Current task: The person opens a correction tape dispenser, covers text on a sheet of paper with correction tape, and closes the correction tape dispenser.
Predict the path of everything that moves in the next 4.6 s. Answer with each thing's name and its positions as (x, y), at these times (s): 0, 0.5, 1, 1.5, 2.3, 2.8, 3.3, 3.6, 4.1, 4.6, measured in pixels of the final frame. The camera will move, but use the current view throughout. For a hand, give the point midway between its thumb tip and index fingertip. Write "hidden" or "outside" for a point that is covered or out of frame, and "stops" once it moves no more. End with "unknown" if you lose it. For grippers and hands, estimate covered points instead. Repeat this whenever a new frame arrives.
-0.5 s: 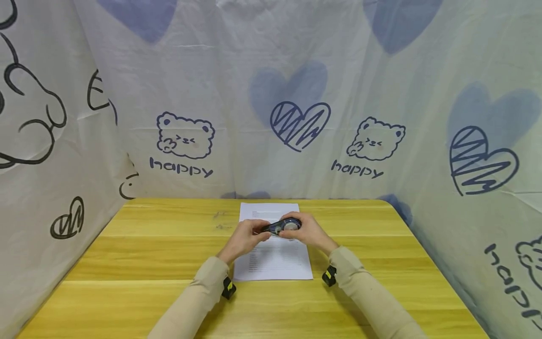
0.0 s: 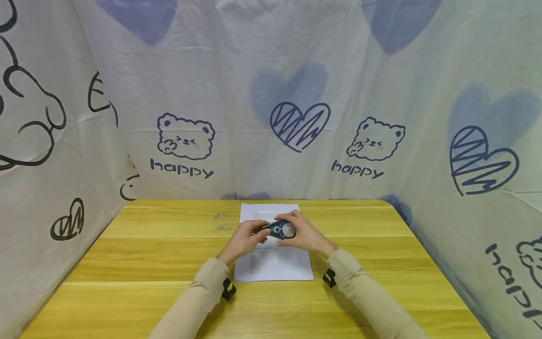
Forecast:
dark blue correction tape dispenser: (280, 230) (282, 233) (283, 233) (288, 230) (301, 228) (311, 227) (325, 225) (331, 227) (337, 230) (341, 232)
left hand: (270, 225) (271, 227) (271, 226) (267, 226) (260, 225) (253, 221) (245, 219) stops
right hand: (274, 228) (277, 231) (277, 232) (282, 229) (296, 227) (306, 225) (321, 225) (326, 226) (333, 228) (336, 231)

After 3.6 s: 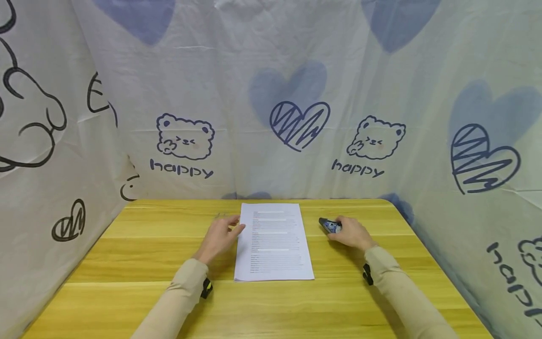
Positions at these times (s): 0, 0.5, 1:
dark blue correction tape dispenser: (331, 226) (338, 229) (341, 231)
right hand: (326, 225) (334, 227) (337, 230)

